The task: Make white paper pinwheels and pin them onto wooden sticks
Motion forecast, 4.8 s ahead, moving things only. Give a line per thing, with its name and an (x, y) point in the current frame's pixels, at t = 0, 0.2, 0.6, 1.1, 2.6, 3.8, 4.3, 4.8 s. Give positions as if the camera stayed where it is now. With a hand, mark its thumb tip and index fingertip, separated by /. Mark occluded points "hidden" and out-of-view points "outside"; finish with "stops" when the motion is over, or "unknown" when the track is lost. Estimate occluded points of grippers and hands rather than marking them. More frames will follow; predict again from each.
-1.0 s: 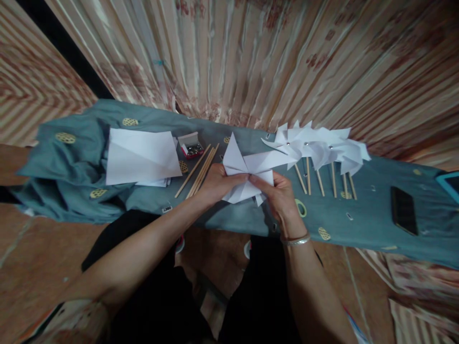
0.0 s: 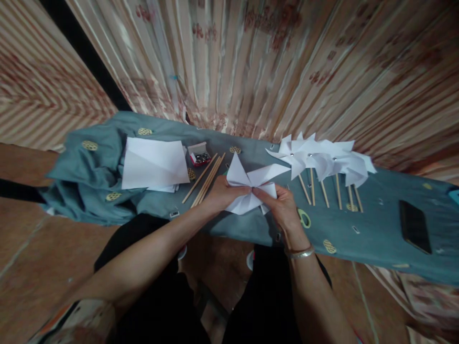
white paper pinwheel: (252, 188) (252, 191) (268, 191) (278, 198) (285, 215) stops
wooden stick: hidden hidden hidden (212, 173) (258, 203) stops
left hand: (252, 190)/(249, 183) (253, 193)/(250, 187) (249, 180)/(248, 174) (216, 174)/(221, 169) (265, 208)/(266, 204) (258, 206)/(267, 204) (259, 206)/(268, 204) (259, 209)/(271, 206)
right hand: (253, 191)/(254, 188) (253, 195)/(255, 192) (268, 194)/(270, 192) (280, 200)/(279, 196) (301, 220)/(296, 208) (296, 224)/(293, 209) (297, 220)/(291, 207) (299, 218)/(293, 208)

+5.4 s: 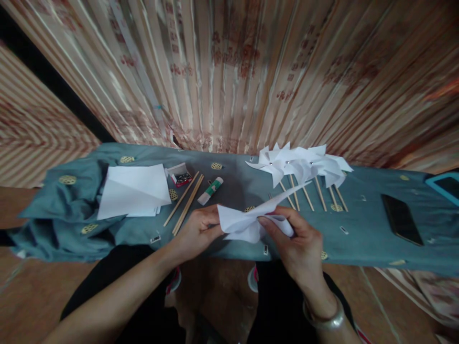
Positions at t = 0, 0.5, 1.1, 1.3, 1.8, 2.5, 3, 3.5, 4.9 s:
white paper pinwheel: (255, 219) (256, 215) (249, 211) (248, 207) (258, 199) (259, 199) (259, 192) (249, 166) (251, 166)
wooden stick: (217, 225) (221, 225) (219, 220) (219, 214) (225, 210) (230, 211) (229, 206) (228, 193) (236, 206)
left hand: (235, 226)/(238, 233) (237, 229)/(240, 233) (233, 222)/(235, 226) (231, 220)/(235, 218) (223, 214)/(227, 211) (226, 215)/(230, 216) (226, 211)/(229, 211) (228, 199)/(227, 195) (240, 212)/(237, 204)
right hand: (263, 220)/(265, 216) (259, 217)/(261, 218) (250, 212)/(253, 211) (249, 208)/(251, 205) (258, 201)/(259, 196) (260, 199)/(260, 197) (271, 193)/(267, 191) (285, 184)/(279, 185) (262, 184)/(252, 193)

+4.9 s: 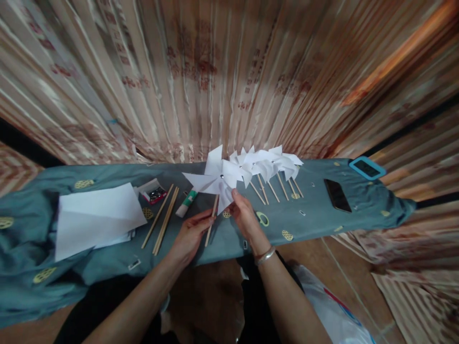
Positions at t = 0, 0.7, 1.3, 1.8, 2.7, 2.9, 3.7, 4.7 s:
right hand: (233, 191)/(226, 199) (225, 199)/(226, 195) (219, 202)/(221, 198) (255, 184)/(253, 182) (248, 186)/(245, 185) (243, 188)/(242, 187) (235, 194)/(234, 200) (236, 197)/(236, 201)

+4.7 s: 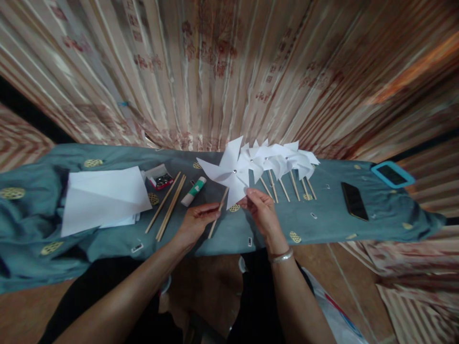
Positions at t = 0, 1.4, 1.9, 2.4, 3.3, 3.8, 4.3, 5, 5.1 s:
right hand: (247, 191)/(245, 196) (245, 193)/(242, 198) (236, 197)/(235, 205) (246, 194)/(241, 200) (258, 185)/(257, 185) (254, 188)/(253, 190) (251, 189)/(249, 193) (244, 194)/(242, 196) (243, 194)/(242, 197)

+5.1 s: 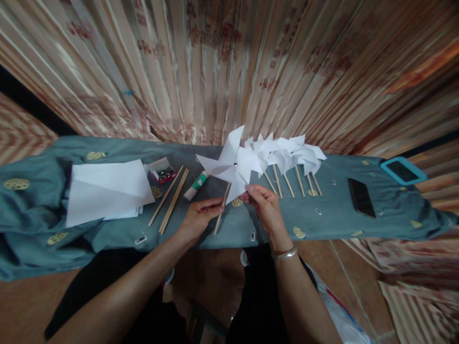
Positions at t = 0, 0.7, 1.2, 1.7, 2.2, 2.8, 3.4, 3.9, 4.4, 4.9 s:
right hand: (247, 188)/(245, 190) (241, 191)/(238, 196) (236, 192)/(233, 200) (248, 189)/(244, 194) (262, 180)/(265, 177) (252, 183)/(253, 182) (253, 183)/(251, 188) (251, 184)/(249, 190) (247, 186)/(246, 193) (244, 187)/(242, 198)

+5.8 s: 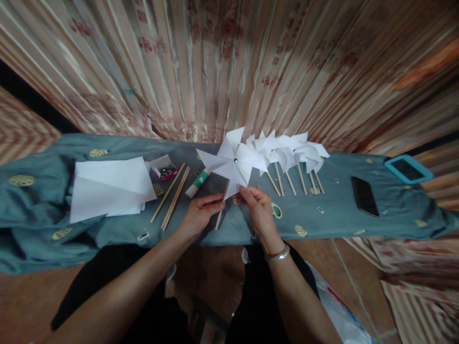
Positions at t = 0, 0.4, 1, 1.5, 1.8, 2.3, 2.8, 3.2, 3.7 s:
white paper pinwheel: (235, 161) (236, 161) (237, 160) (243, 168) (241, 166) (238, 162) (235, 161) (234, 159) (232, 158)
right hand: (239, 186)/(237, 196) (236, 187)/(234, 199) (262, 182)/(258, 186) (266, 176)/(266, 172) (262, 173)/(261, 172) (259, 172)/(259, 175) (254, 174)/(253, 178) (251, 175)/(251, 179) (249, 175)/(248, 180)

